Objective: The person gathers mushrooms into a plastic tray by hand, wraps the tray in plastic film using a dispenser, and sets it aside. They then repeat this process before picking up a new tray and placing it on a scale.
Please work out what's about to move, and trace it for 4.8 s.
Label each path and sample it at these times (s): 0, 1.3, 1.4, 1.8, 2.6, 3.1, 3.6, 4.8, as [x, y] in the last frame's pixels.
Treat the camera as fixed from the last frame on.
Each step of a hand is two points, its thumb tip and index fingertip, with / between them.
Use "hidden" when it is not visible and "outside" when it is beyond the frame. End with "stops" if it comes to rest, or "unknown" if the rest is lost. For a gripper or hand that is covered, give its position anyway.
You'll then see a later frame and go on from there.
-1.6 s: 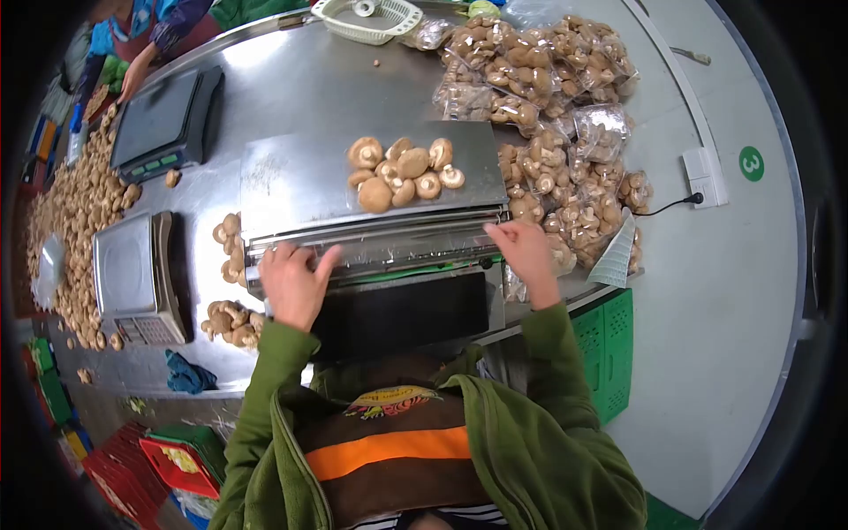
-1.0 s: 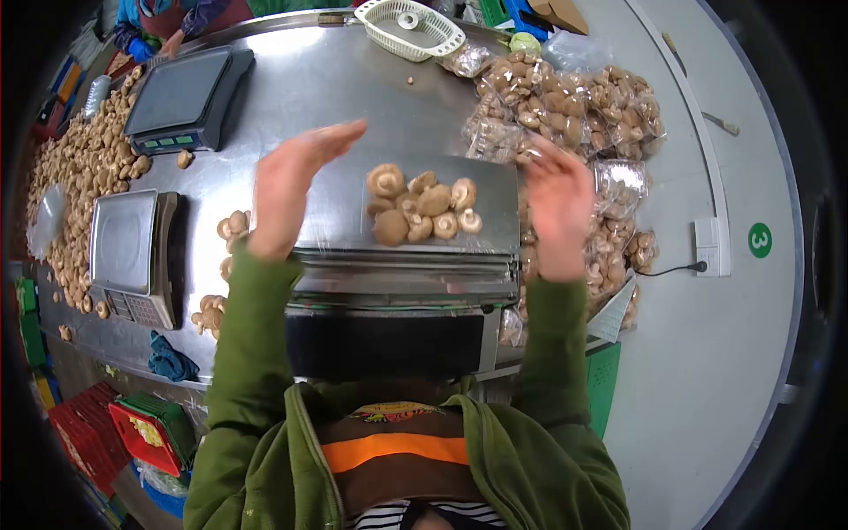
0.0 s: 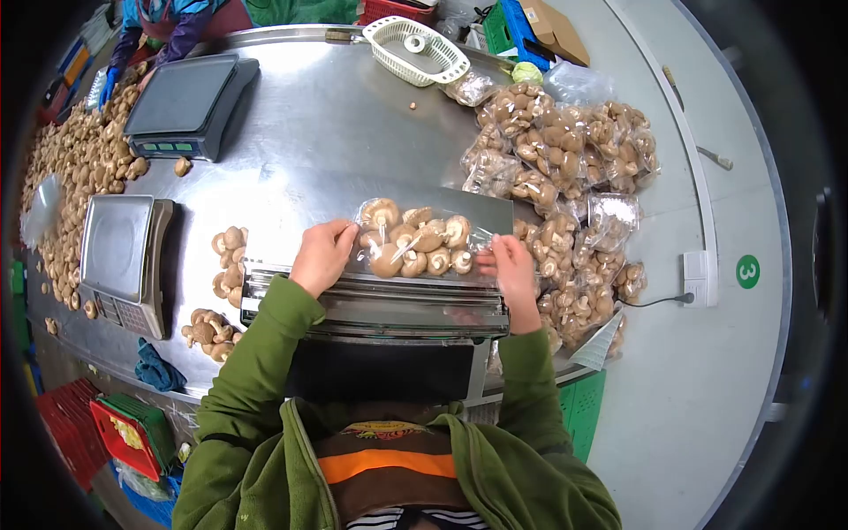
clear tray of mushrooms: [416, 241] [399, 387] [399, 400] [406, 424] hidden hidden hidden hidden
clear tray of mushrooms: [229, 262] [229, 262] [229, 262] [229, 262] [229, 262] [238, 262] [213, 191] [445, 253]
clear plastic wrapping film: [416, 268] hidden hidden hidden hidden hidden hidden [426, 321]
left hand: [353, 228]/[353, 234] [334, 360]/[331, 373] [341, 364]/[333, 372] [386, 381]/[382, 379] [241, 324]/[247, 313] [236, 295]/[245, 297] [190, 246]/[180, 226] [279, 286]/[276, 332]
right hand: [492, 237]/[483, 244] [485, 395]/[473, 398] [479, 409]/[470, 413] [434, 433]/[423, 422] [437, 333]/[394, 313] [209, 232]/[232, 225] [229, 136]/[246, 151] [567, 314]/[568, 342]

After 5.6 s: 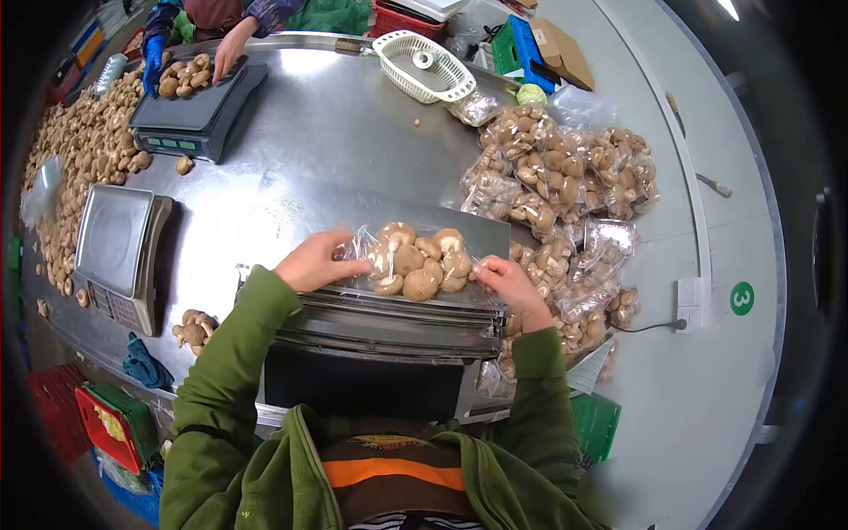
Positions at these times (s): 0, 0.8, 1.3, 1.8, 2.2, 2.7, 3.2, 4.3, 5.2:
clear tray of mushrooms: [417, 261] [390, 395] [391, 433] [390, 450] hidden hidden hidden hidden hidden
clear tray of mushrooms: [186, 76] [186, 76] [186, 76] [186, 76] [186, 76] [320, 221] [412, 250] [412, 250] [421, 315]
clear plastic wrapping film: [417, 276] hidden hidden hidden [377, 325] [377, 325] [390, 315] [419, 218] [420, 319]
left hand: [372, 271]/[361, 246] [330, 374]/[322, 385] [384, 400]/[377, 398] [397, 444]/[421, 451] [301, 291]/[253, 248] [347, 246]/[326, 180] [320, 302]/[300, 287] [382, 192]/[386, 188] [347, 291]/[352, 311]
right hand: [475, 268]/[474, 280] [465, 420]/[459, 424] [495, 416]/[483, 406] [443, 453]/[446, 436] [524, 291]/[538, 276] [328, 188]/[340, 165] [482, 323]/[490, 326] [499, 204]/[486, 204] [500, 326]/[484, 333]

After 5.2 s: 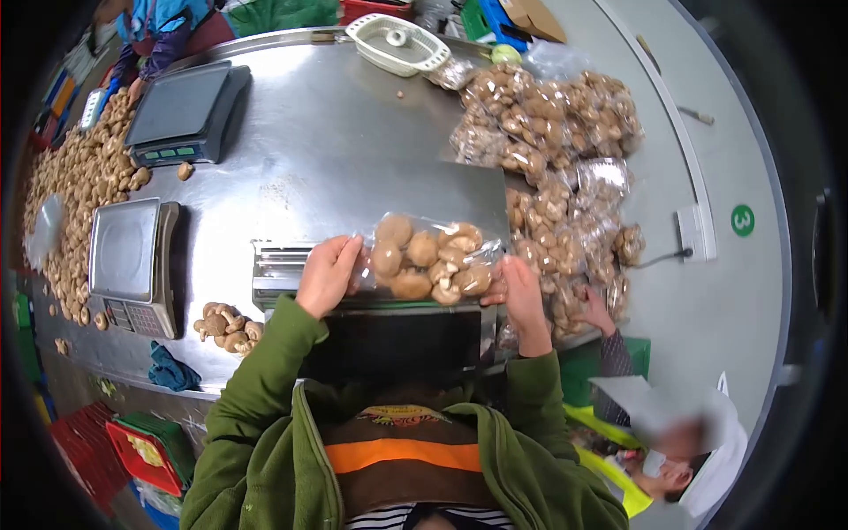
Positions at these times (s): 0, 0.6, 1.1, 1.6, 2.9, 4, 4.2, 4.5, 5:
clear tray of mushrooms: [431, 260] [414, 367] [408, 460] [611, 303] hidden hidden hidden hidden hidden
clear tray of mushrooms: [228, 327] [228, 327] [228, 327] [228, 327] [197, 320] [416, 208] stops
clear plastic wrapping film: [431, 265] hidden hidden hidden [340, 290] [411, 275] [416, 303] [422, 152] [416, 219]
left hand: [358, 239]/[365, 260] [366, 327]/[352, 332] [460, 455]/[498, 453] [419, 385]/[434, 392] [156, 303]/[151, 289] [346, 265]/[332, 272] [309, 304]/[290, 336] [359, 118]/[374, 117] [386, 234]/[371, 186]
right hand: [507, 258]/[494, 267] [483, 382]/[478, 387] [427, 433]/[427, 412] [598, 339]/[594, 329] [229, 352]/[246, 325] [480, 270]/[490, 277] [527, 302]/[529, 322] [505, 136]/[486, 134] [467, 185]/[461, 202]

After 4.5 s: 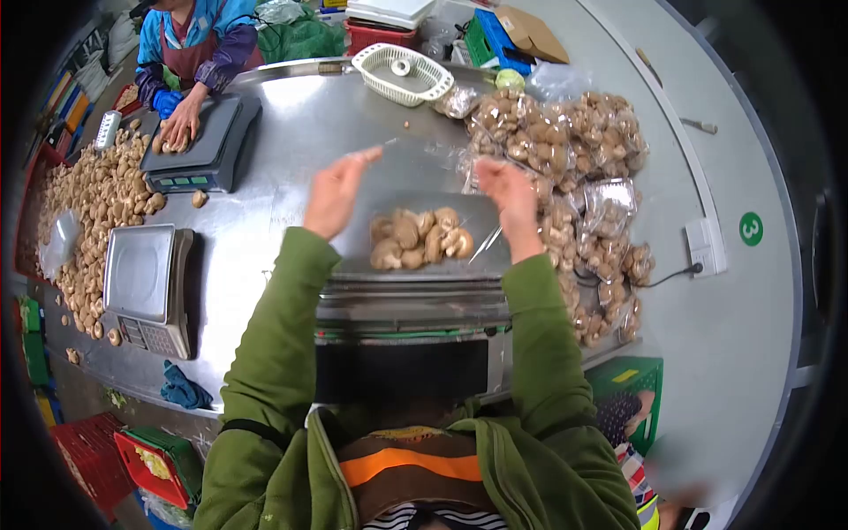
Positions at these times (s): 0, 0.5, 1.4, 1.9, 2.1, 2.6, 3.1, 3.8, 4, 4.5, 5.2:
clear tray of mushrooms: [419, 238] [418, 239] [409, 375] [434, 431] [415, 501] [553, 313] hidden hidden hidden hidden hidden
clear plastic wrapping film: [424, 185] [421, 250] hidden hidden hidden hidden hidden hidden hidden hidden hidden
blue cloth: [184, 388] [184, 388] [184, 388] [184, 388] [184, 388] [184, 388] [178, 392] [164, 387] [173, 384] stops
clear plastic bag: [58, 241] [58, 241] [58, 241] [58, 241] [58, 241] [58, 241] [58, 241] [58, 241] [58, 241] [53, 256] [94, 353]
stack of clear plastic trays: hidden hidden hidden hidden hidden hidden [61, 242] [61, 242] [61, 242] [53, 255] [97, 361]
left hand: [360, 156]/[376, 153] [391, 267]/[377, 219] [347, 350]/[344, 360] [420, 380]/[423, 384] [429, 470]/[449, 464] [385, 401]/[397, 400] [192, 396]/[175, 393] [181, 404]/[182, 392] [167, 397]/[174, 386] [96, 388]/[99, 383] [83, 364]/[86, 368]
right hand: [506, 166]/[488, 164] [471, 215]/[466, 233] [483, 378]/[479, 386] [445, 433]/[443, 423] [435, 472]/[425, 454] [583, 351]/[561, 328] [266, 432]/[261, 423] [153, 401]/[161, 392] [80, 321]/[74, 298] [40, 258]/[44, 254] [99, 354]/[111, 358]

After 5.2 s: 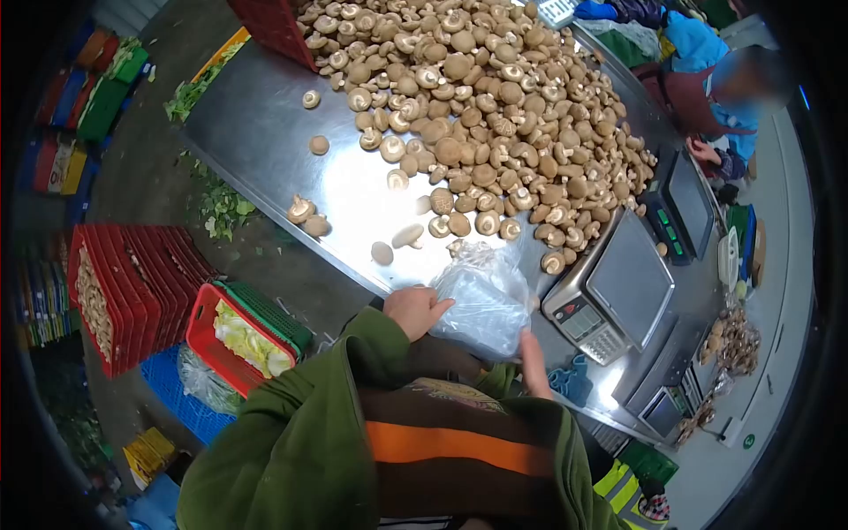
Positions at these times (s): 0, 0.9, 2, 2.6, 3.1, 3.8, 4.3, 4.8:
clear plastic bag: [482, 299] [509, 349] [202, 132] stops
stack of clear plastic trays: [480, 313] [502, 254] [547, 289] [495, 314] [503, 314] stops
clear plastic tray: hidden hidden [506, 309] [514, 354] hidden hidden hidden hidden
left hand: [448, 305]/[429, 304] [484, 347]/[487, 337] [455, 268]/[455, 284] [495, 302]/[486, 280] [495, 316]/[494, 280] [561, 280]/[557, 261] [541, 259]/[536, 249] [428, 287]/[416, 245]
right hand: [531, 326]/[517, 324] [535, 340]/[524, 320] [567, 301]/[563, 306] [551, 355]/[545, 351] [531, 351]/[540, 351] [649, 311]/[641, 313] [580, 376]/[581, 384] [532, 336]/[537, 347]

